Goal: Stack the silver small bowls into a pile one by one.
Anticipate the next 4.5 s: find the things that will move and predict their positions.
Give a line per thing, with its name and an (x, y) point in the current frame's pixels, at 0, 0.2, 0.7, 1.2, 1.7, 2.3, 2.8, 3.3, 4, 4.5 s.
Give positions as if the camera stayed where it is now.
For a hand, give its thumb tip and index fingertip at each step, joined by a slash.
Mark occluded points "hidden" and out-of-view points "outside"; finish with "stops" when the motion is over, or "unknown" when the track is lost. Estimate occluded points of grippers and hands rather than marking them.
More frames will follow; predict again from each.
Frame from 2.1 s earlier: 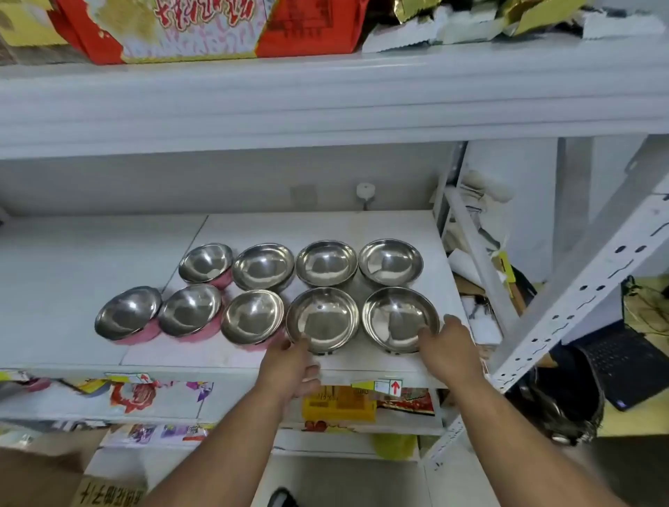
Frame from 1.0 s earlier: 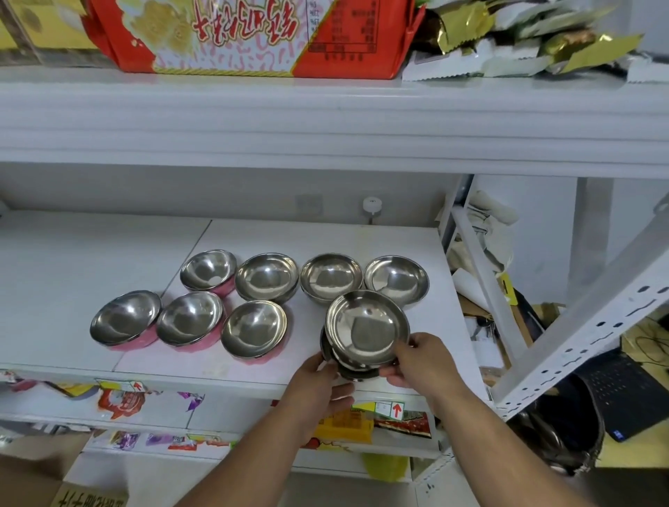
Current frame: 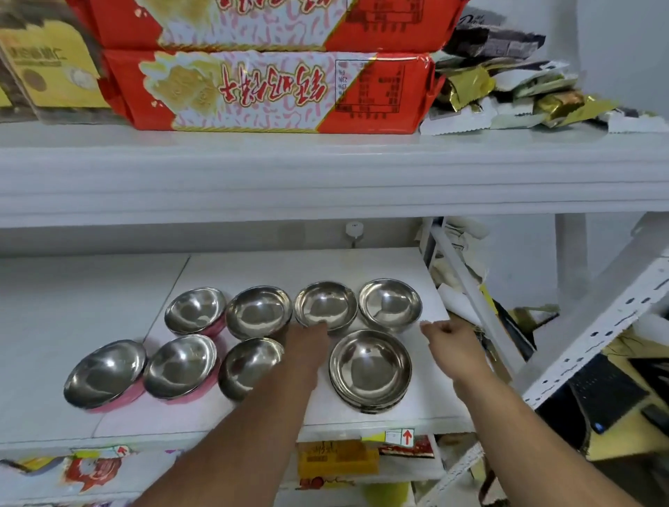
silver steel bowl: (325, 305) (325, 305) (325, 305) (327, 305) (331, 300) (367, 359) (367, 387) stops
silver steel bowl: (390, 303) (390, 303) (390, 303) (391, 304) (424, 280) (407, 303) (372, 355) (364, 365) stops
left hand: (324, 325)/(324, 330) (328, 326)/(328, 333) (325, 329)/(330, 331) (318, 326)/(320, 323) (305, 318)/(311, 319) (330, 355)/(334, 365) (310, 360)/(317, 373) (252, 343)/(261, 339) (217, 301)/(212, 307) (226, 300)/(224, 304)
right hand: (421, 319)/(431, 332) (423, 323)/(428, 332) (422, 321)/(420, 326) (410, 327)/(402, 332) (449, 304)/(438, 310) (443, 324)/(435, 336) (417, 358)/(421, 379) (340, 331)/(344, 309) (285, 293)/(290, 309) (288, 299)/(278, 308)

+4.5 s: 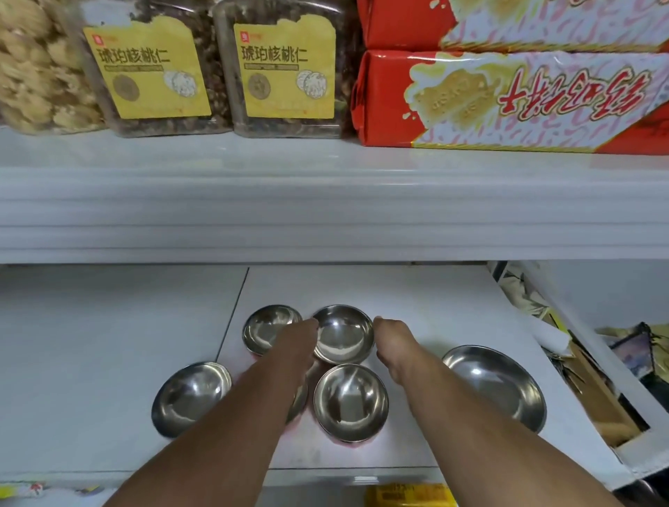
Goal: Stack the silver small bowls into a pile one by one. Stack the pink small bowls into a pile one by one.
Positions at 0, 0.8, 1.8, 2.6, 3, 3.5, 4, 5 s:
silver steel bowl: (342, 335) (367, 296) (505, 383) (496, 385) stops
pink steel-lined bowl: (189, 397) (189, 397) (189, 397) (189, 397) (189, 397) (189, 397) (193, 400) (202, 395)
left hand: (315, 322)/(317, 328) (331, 296)/(338, 302) (477, 396)/(486, 398) (409, 464)/(386, 418) (267, 498)/(246, 443) (162, 493)/(153, 449) (164, 449)/(148, 433) (165, 423)/(173, 416)
right hand: (381, 323)/(376, 334) (413, 283)/(413, 297) (600, 376)/(599, 412) (449, 504)/(431, 425) (350, 503)/(354, 454) (272, 501)/(292, 457) (309, 449)/(310, 445) (350, 443)/(345, 460)

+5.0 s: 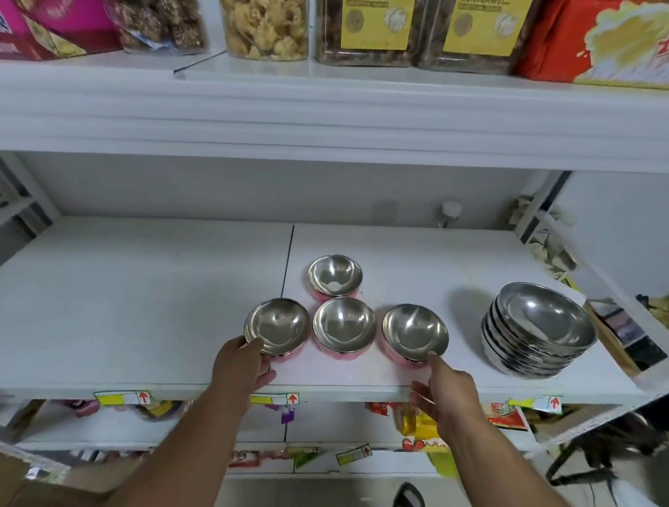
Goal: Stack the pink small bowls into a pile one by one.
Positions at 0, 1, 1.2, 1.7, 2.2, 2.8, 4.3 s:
pink steel-lined bowl: (278, 327) (277, 329) (282, 331) (313, 365) stops
pink steel-lined bowl: (344, 326) (346, 323) (340, 302) (319, 326) (319, 335) stops
pink steel-lined bowl: (336, 276) (336, 276) (336, 276) (336, 276) (336, 276) (334, 277) (323, 318)
pink steel-lined bowl: (415, 333) (414, 332) (414, 332) (414, 332) (414, 332) (410, 325) (373, 274)
left hand: (260, 344)/(263, 340) (261, 348)/(259, 339) (268, 351)/(268, 342) (284, 347)/(289, 346) (277, 299)/(275, 298) (320, 275)/(316, 286) (296, 313)/(296, 316)
right hand: (428, 357)/(423, 371) (356, 350)/(340, 358) (357, 325)/(343, 336) (342, 330)/(336, 352) (398, 363)/(391, 380) (425, 351)/(415, 349) (399, 294)/(387, 297)

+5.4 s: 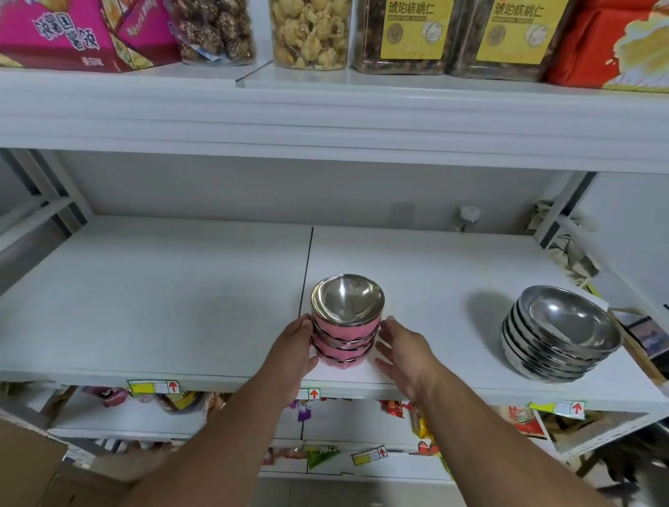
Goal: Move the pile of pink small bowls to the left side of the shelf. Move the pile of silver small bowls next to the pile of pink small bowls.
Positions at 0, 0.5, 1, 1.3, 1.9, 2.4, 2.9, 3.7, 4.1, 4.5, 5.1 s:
pink steel-lined bowl: (343, 362) (335, 347) (277, 320) (261, 318) (262, 317) (265, 313) (270, 283) (270, 272) stops
pink steel-lined bowl: (344, 351) (336, 336) (274, 309) (257, 307) (259, 306) (261, 303) (268, 272) (269, 260) stops
pink steel-lined bowl: (345, 341) (336, 325) (274, 299) (257, 297) (258, 297) (260, 293) (267, 262) (269, 249) stops
pink steel-lined bowl: (347, 305) (335, 290) (272, 264) (257, 263) (260, 263) (261, 259) (266, 234) (267, 226) stops
left hand: (317, 322)/(327, 315) (302, 312)/(320, 301) (242, 281)/(260, 274) (230, 280)/(245, 274) (229, 282)/(244, 275) (232, 295)/(242, 282) (241, 265)/(249, 257) (268, 307)/(264, 283) (307, 328)/(298, 299) (400, 396)/(380, 357) (475, 473)/(451, 418)
right hand: (387, 321)/(376, 327) (369, 303)/(348, 310) (308, 277)/(288, 285) (288, 279)/(266, 286) (284, 282)/(266, 286) (283, 298)/(262, 302) (281, 263)/(275, 276) (292, 301)/(308, 283) (333, 328)/(346, 303) (422, 389)/(427, 354) (537, 478)/(539, 432)

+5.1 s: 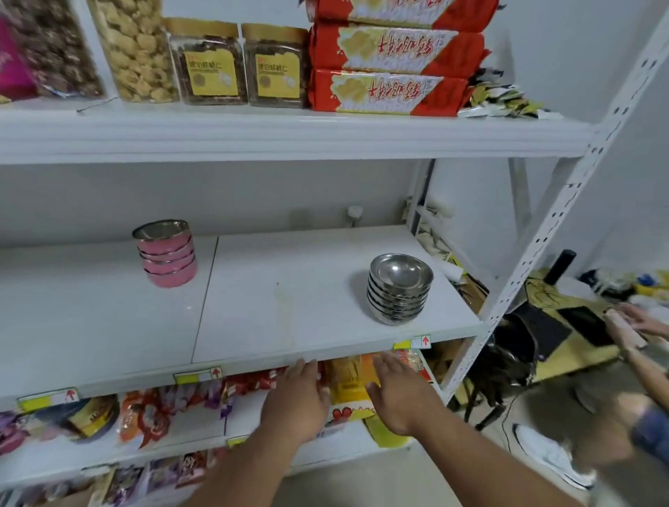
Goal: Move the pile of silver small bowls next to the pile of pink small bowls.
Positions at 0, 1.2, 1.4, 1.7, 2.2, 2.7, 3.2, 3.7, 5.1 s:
silver steel bowl: (393, 320) (393, 320) (394, 325) (394, 323) (343, 333) (274, 364) (265, 348) (246, 331) (236, 319)
silver steel bowl: (394, 313) (394, 313) (395, 319) (394, 318) (343, 328) (273, 358) (263, 342) (245, 325) (235, 314)
silver steel bowl: (395, 306) (395, 306) (395, 313) (395, 312) (342, 321) (272, 351) (262, 335) (244, 319) (233, 308)
silver steel bowl: (397, 299) (397, 299) (396, 307) (395, 306) (342, 315) (270, 344) (261, 327) (243, 312) (233, 302)
silver steel bowl: (400, 274) (400, 274) (396, 277) (393, 276) (338, 282) (262, 308) (253, 293) (237, 279) (228, 272)
left hand: (326, 384)/(314, 355) (379, 277)/(374, 291) (380, 277)/(379, 283) (376, 276)/(375, 282) (312, 288)/(317, 291) (215, 319)/(232, 319) (210, 299)/(224, 303) (192, 281)/(209, 284) (192, 292)/(195, 287)
right hand: (369, 378)/(378, 351) (439, 274)/(428, 289) (434, 270)/(416, 282) (430, 270)/(412, 279) (376, 275)/(360, 285) (299, 299)/(284, 311) (290, 285)/(274, 297) (269, 273)/(256, 284) (253, 291)/(239, 288)

